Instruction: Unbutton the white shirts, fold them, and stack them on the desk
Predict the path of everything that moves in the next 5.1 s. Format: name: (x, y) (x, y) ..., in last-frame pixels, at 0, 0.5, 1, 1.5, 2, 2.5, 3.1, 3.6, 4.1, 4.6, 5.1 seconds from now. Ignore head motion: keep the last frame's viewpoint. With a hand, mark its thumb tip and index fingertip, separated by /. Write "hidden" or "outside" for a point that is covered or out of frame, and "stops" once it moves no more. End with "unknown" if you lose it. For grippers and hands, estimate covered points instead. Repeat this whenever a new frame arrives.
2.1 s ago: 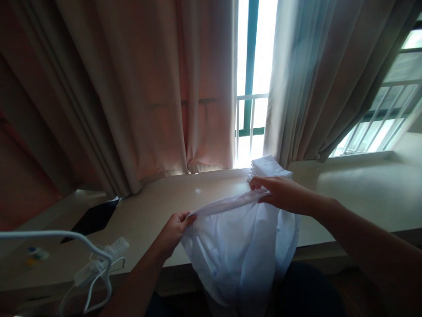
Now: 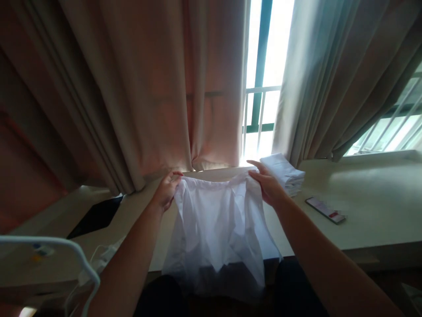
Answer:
white shirt: (218, 229) (214, 222) (216, 220) (221, 228) (226, 230) (226, 226) (219, 230) (219, 232) (220, 231) (219, 234) (218, 235)
left hand: (184, 178)/(184, 175) (205, 203)/(206, 198) (214, 205)/(214, 207) (217, 212)/(216, 211) (221, 207)/(222, 206) (222, 202)/(222, 202) (216, 202)/(217, 205) (217, 205)/(219, 207) (217, 205)/(220, 208) (214, 206)/(217, 212) (210, 209)/(213, 214)
right hand: (250, 172)/(248, 165) (225, 196)/(222, 193) (221, 203)/(220, 204) (221, 204)/(220, 205) (223, 205)/(222, 206) (224, 200)/(223, 201) (218, 204)/(216, 203) (219, 206)/(217, 205) (219, 207)/(217, 206) (220, 210)/(218, 209) (216, 213)/(216, 213)

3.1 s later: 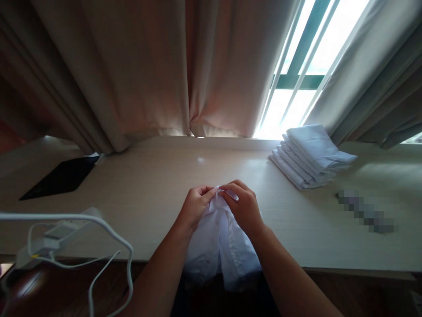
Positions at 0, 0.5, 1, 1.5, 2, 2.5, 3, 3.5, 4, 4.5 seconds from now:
white shirt: (220, 240) (219, 242) (220, 236) (218, 240) (216, 242) (213, 243) (212, 246) (211, 246) (212, 245) (213, 243)
left hand: (220, 188)/(221, 191) (221, 194)/(224, 195) (221, 192)/(225, 195) (215, 192)/(217, 201) (208, 196)/(212, 203) (206, 200)/(210, 205) (209, 202)/(211, 205) (209, 200)/(212, 208) (209, 205)/(213, 209) (210, 204)/(213, 208)
right hand: (223, 192)/(219, 189) (224, 194)/(220, 193) (224, 195)/(220, 193) (223, 200)/(221, 198) (217, 203)/(216, 202) (215, 204)/(213, 202) (214, 205)/(211, 203) (215, 204)/(212, 203) (215, 206)/(212, 206) (216, 207)/(212, 205)

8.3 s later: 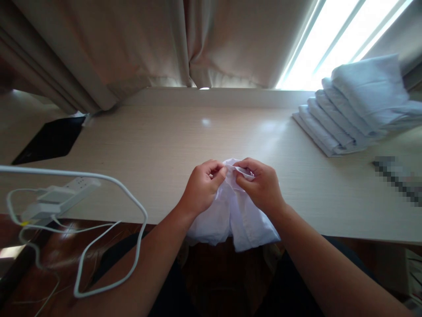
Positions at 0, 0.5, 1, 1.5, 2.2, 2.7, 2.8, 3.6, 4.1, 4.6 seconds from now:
white shirt: (231, 213) (242, 215) (244, 221) (243, 226) (239, 214) (240, 214) (240, 215) (242, 213) stops
left hand: (229, 170)/(232, 175) (244, 159)/(246, 165) (243, 160)/(242, 169) (241, 154)/(241, 159) (236, 144)/(238, 148) (236, 148)/(237, 152) (236, 148)/(237, 152) (237, 146)/(239, 149) (241, 145)/(242, 148) (243, 145)/(245, 148)
right hand: (238, 176)/(233, 171) (249, 169)/(245, 163) (248, 169)/(242, 162) (248, 161)/(243, 156) (243, 148)/(238, 145) (242, 151)/(237, 149) (242, 151)/(236, 149) (244, 149)/(238, 147) (247, 149)/(240, 147) (250, 149)/(242, 147)

